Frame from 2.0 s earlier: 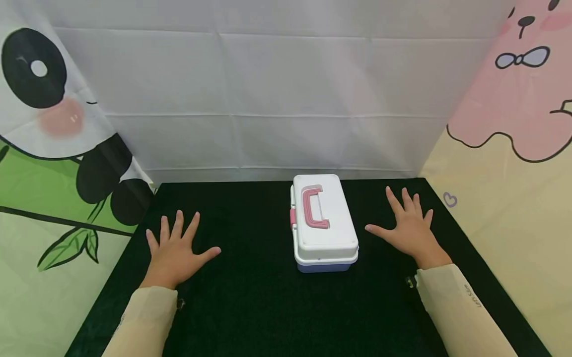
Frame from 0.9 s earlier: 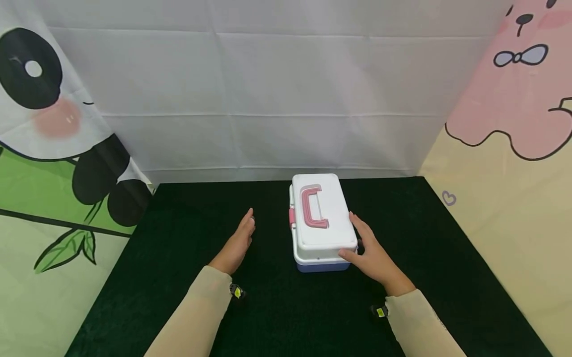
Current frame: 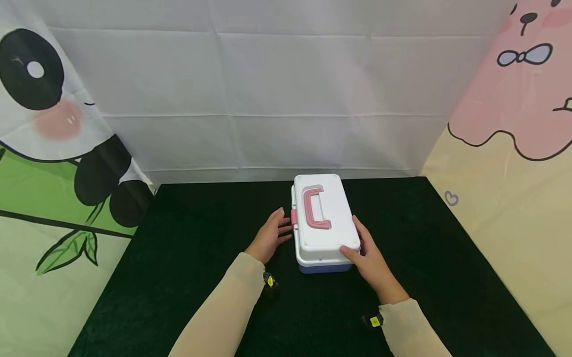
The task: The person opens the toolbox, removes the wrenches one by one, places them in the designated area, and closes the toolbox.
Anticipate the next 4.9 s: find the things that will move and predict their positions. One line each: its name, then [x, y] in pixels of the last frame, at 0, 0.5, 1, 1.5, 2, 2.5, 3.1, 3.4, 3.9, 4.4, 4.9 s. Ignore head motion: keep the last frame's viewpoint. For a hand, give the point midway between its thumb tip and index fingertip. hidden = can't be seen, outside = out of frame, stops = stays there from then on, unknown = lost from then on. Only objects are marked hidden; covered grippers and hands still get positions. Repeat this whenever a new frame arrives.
left hand: [275, 208] [287, 215] [287, 214] [287, 215] [287, 215] [285, 213] [285, 214] [285, 214] [282, 214] [282, 214] [274, 217]

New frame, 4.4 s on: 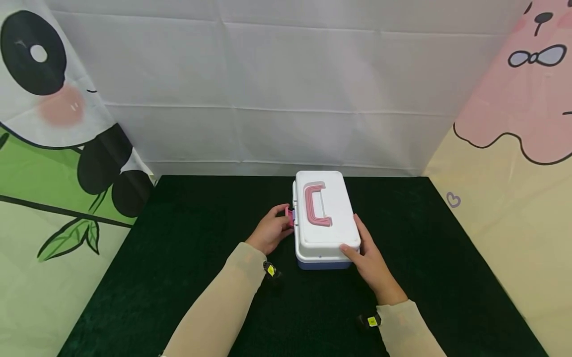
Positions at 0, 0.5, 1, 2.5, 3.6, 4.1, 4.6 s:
left hand: [282, 211] [274, 213] [271, 215] [289, 248] [295, 249] [297, 248] [300, 247]
right hand: [339, 227] [339, 227] [340, 227] [330, 229] [307, 236] [314, 232] [323, 227]

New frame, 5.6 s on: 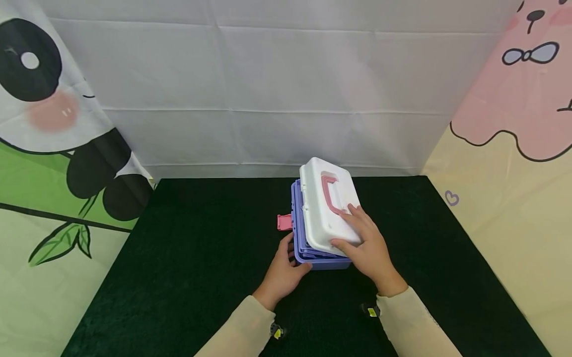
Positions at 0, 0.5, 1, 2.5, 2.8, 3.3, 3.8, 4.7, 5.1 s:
white and lavender toolbox: [326, 216] [328, 215] [330, 214] [344, 215] [347, 215] [347, 215] [352, 215] [354, 220] [354, 220]
right hand: [327, 225] [335, 223] [356, 218] [390, 220] [398, 221] [385, 226] [404, 230] [399, 246] [397, 250]

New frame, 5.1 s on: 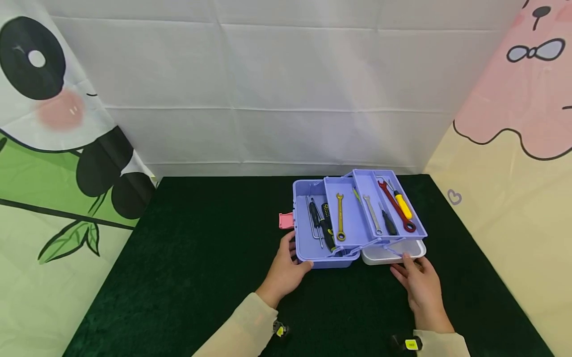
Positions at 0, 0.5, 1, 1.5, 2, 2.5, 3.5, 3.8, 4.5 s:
left hand: [296, 243] [295, 243] [296, 243] [296, 243] [294, 242] [311, 226] [346, 204] [346, 210] [346, 215]
right hand: [399, 250] [407, 249] [401, 239] [395, 237] stops

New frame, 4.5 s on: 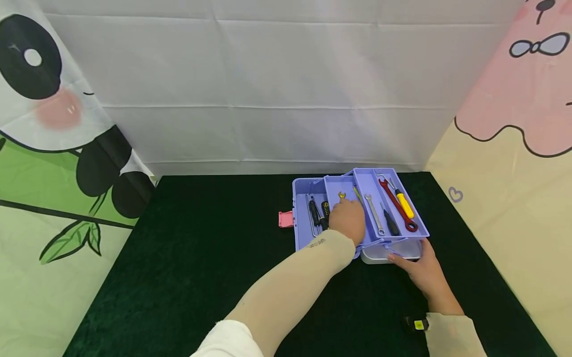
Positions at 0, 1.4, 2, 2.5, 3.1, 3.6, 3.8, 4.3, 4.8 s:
gold wrench: [343, 213] [348, 208] [338, 205] [309, 214] [267, 222] [264, 225] stops
left hand: [346, 214] [347, 207] [328, 213] [300, 219] [261, 220] [256, 223] [258, 223] [261, 224] [260, 227]

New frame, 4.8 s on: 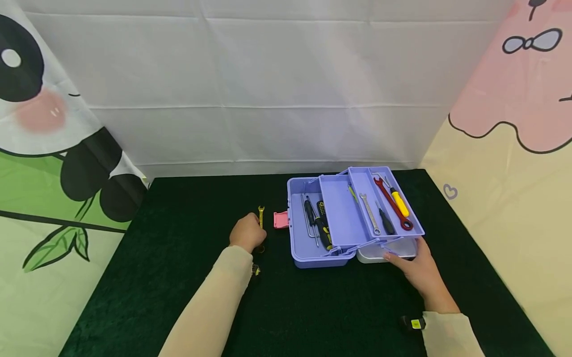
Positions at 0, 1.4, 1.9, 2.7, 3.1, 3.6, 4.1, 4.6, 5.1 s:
silver wrench: [370, 213] [370, 213] [370, 213] [370, 213] [370, 213] [375, 224] [376, 225] [380, 225] [380, 223]
left hand: [254, 229] [311, 225] [345, 225] [370, 214] [371, 222] [372, 227] stops

